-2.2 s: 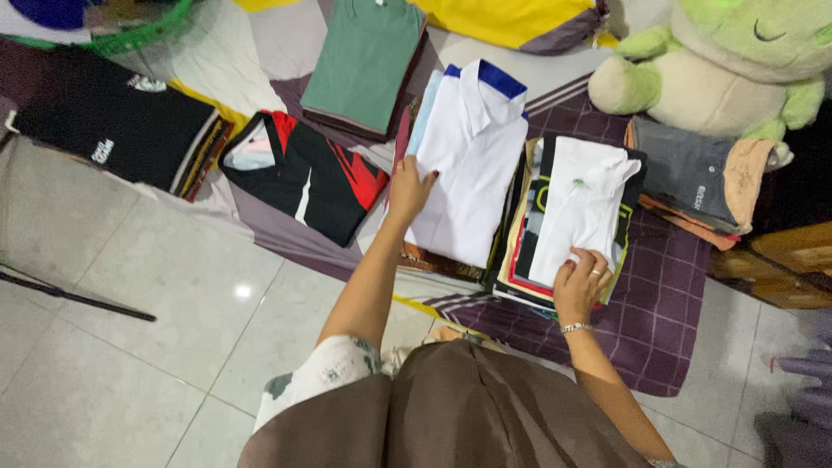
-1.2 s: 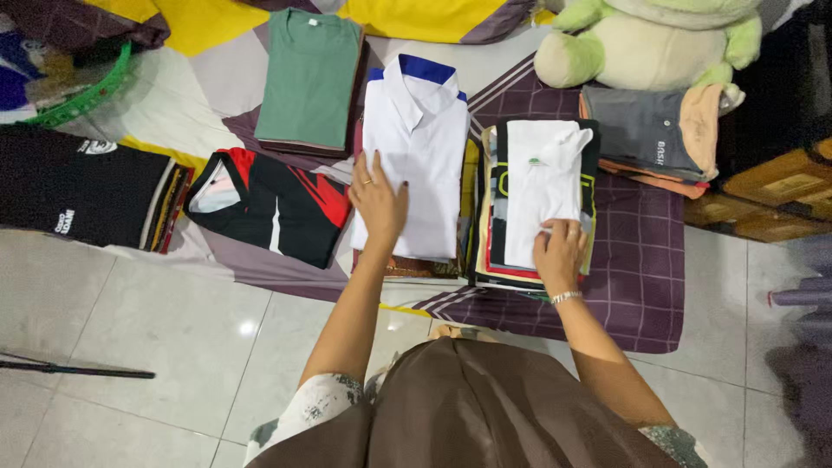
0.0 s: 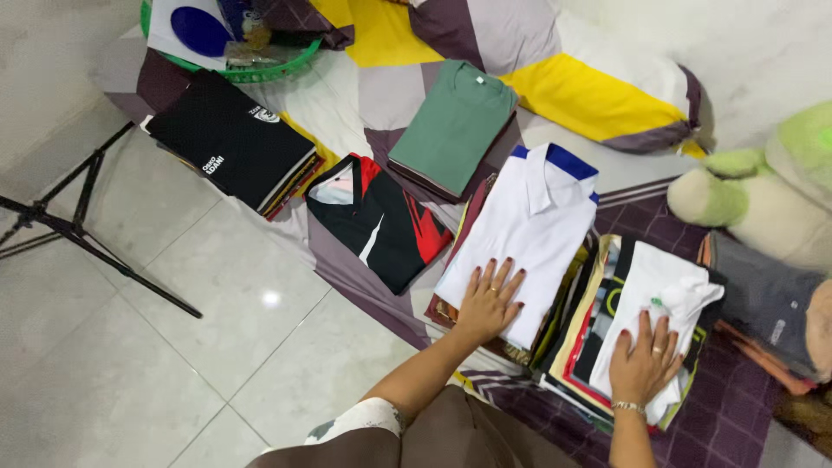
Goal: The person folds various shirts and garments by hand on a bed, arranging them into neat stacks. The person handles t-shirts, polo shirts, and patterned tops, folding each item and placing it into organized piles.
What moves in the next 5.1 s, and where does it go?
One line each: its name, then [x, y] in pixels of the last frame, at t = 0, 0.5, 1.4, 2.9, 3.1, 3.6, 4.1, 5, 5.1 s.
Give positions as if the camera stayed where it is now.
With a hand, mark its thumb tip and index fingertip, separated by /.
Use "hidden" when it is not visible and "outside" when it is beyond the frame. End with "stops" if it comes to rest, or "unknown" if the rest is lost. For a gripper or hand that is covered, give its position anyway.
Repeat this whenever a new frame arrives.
left hand: [519, 305]/[520, 272] [510, 305]/[509, 272] outside outside outside outside outside outside outside
right hand: [623, 335]/[644, 313] [620, 328]/[639, 304] [308, 461]/[308, 418] outside outside outside outside outside outside

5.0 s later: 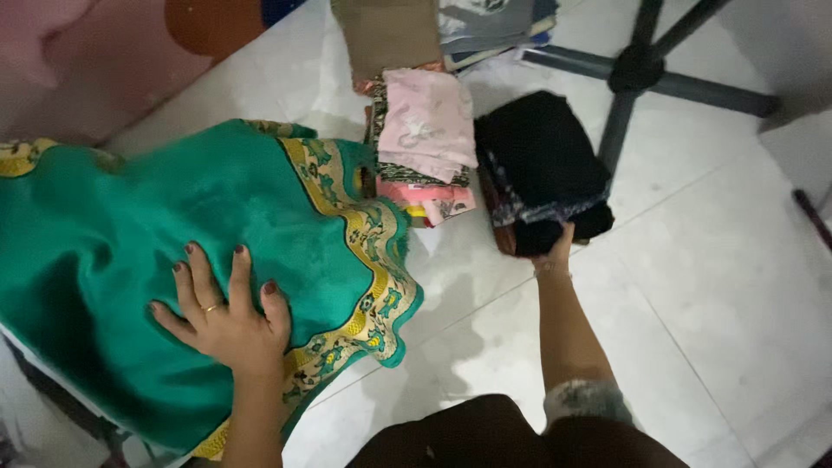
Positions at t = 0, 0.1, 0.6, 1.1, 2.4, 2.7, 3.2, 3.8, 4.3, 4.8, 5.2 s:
stack of folded dark clothes: [542, 172] [545, 188] [554, 279] [576, 361] outside outside outside outside outside outside outside
left hand: [262, 281]/[244, 251] [263, 272]/[245, 241] [296, 257]/[274, 237] [578, 311]/[580, 286] [574, 393]/[570, 381] outside outside outside outside outside outside
right hand: [566, 215]/[544, 206] [572, 232]/[549, 223] [585, 318]/[560, 310] [620, 414]/[593, 397] outside outside outside outside outside outside outside

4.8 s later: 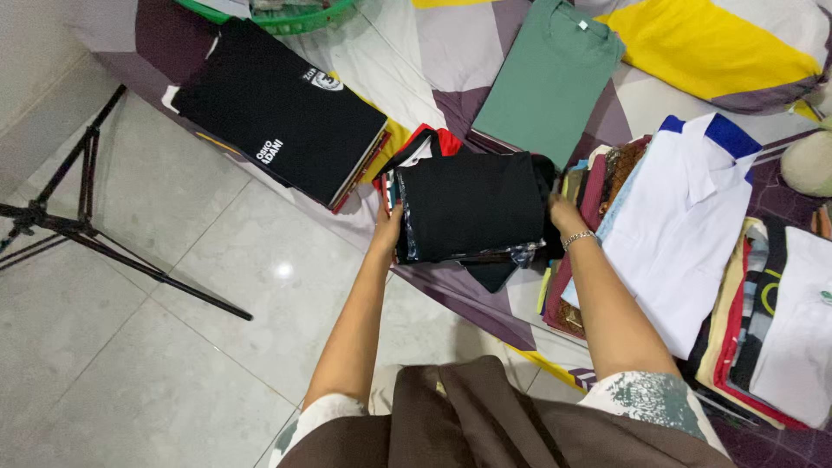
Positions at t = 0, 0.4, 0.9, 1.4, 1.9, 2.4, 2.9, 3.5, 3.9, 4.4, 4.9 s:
small folded black garment: hidden [483, 196] [486, 180] [472, 194] [420, 58] [407, 58] stops
blue patterned garment: hidden hidden [461, 200] [461, 200] [461, 200] [461, 200] [461, 200] [462, 201] [460, 203] [466, 206] [449, 179]
left hand: [400, 202]/[395, 190] [417, 253]/[417, 251] [441, 226]/[462, 232] [459, 182]/[452, 171] [427, 53]/[414, 40] [410, 107]/[408, 91] [421, 216]/[402, 206] [429, 204]/[411, 191] [426, 204]/[415, 189] [447, 206]/[439, 190] [435, 160]/[426, 137]
right hand: [539, 194]/[540, 195] [490, 248]/[471, 198] [507, 187]/[488, 163] [505, 193]/[496, 182] [467, 226]/[472, 182] [474, 227]/[480, 187] [477, 225]/[479, 184] [479, 227]/[482, 187] [480, 227]/[481, 187] [483, 225]/[484, 186] [503, 196]/[510, 199]

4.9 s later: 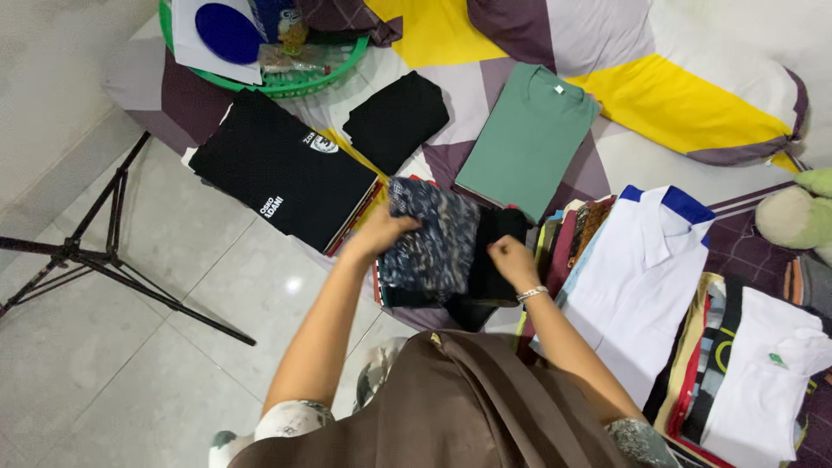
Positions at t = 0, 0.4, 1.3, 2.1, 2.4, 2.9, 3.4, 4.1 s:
blue patterned garment: [429, 241] [395, 128] [431, 57] stops
plain black folded t-shirt: [494, 260] [494, 260] [494, 260] [494, 260] [445, 257] [459, 257] [447, 260] [466, 256]
teal printed t-shirt: hidden hidden hidden hidden hidden [390, 248] [404, 243] [423, 236]
left hand: [416, 225]/[409, 201] [385, 120]/[386, 113] [394, 94]/[392, 98] [395, 274]/[378, 260] [391, 270]/[375, 263] [410, 286]/[409, 272] [397, 253]/[379, 259] [418, 263]/[417, 231]
right hand: [487, 248]/[494, 249] [463, 268]/[479, 243] [467, 276]/[479, 252] [463, 264]/[472, 248] [456, 303]/[448, 268] [479, 294]/[462, 270] [475, 299]/[458, 270] [422, 260]/[431, 250]

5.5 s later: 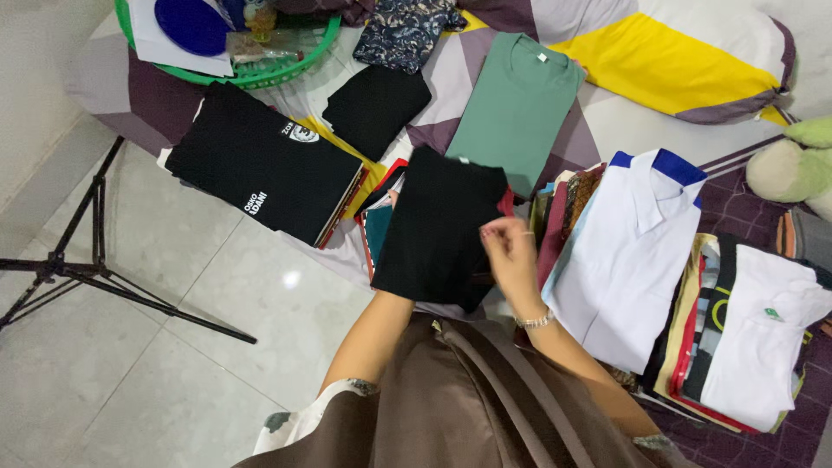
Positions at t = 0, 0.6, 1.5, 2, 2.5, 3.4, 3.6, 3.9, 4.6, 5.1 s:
plain black folded t-shirt: [439, 227] [447, 231] [559, 70] [531, 112] [535, 107] [517, 120] stops
teal printed t-shirt: [377, 231] [377, 231] [377, 231] [377, 231] [377, 231] [442, 228] [434, 232] [437, 240] [382, 239] [351, 240]
left hand: [418, 184]/[461, 182] [407, 262]/[400, 245] [511, 47]/[518, 9] [471, 153]/[471, 144] [464, 159]/[465, 152] [389, 232]/[375, 220] [391, 248]/[373, 244] [421, 246]/[408, 231] [370, 215]/[403, 207] [333, 216]/[372, 203]
right hand: [484, 228]/[487, 222] [469, 266]/[471, 258] [616, 79]/[612, 71] [528, 181]/[536, 183] [532, 185]/[536, 187] [493, 225]/[510, 213] [492, 225]/[507, 211] [454, 232]/[449, 230] [410, 278]/[382, 272] [410, 229]/[404, 221]

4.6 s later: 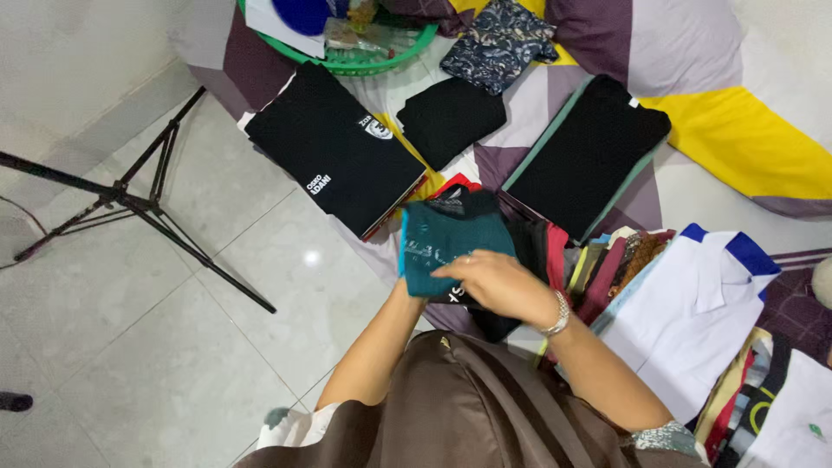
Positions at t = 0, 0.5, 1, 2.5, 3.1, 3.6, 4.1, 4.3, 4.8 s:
teal printed t-shirt: [455, 244] [421, 236] [419, 251] [333, 164] [335, 165] [336, 156] stops
left hand: [434, 215]/[467, 215] [398, 207]/[438, 204] [339, 231]/[381, 215] [363, 233]/[354, 241] [357, 240]/[349, 247] [391, 249]/[386, 249] [413, 256]/[404, 253] [424, 257]/[415, 248] [410, 257]/[403, 244]
right hand: [465, 287]/[439, 275] [470, 239]/[464, 229] [460, 237]/[457, 219] [412, 177]/[417, 183] [418, 182]/[421, 183] [441, 193]/[446, 188] [483, 271]/[486, 263] stops

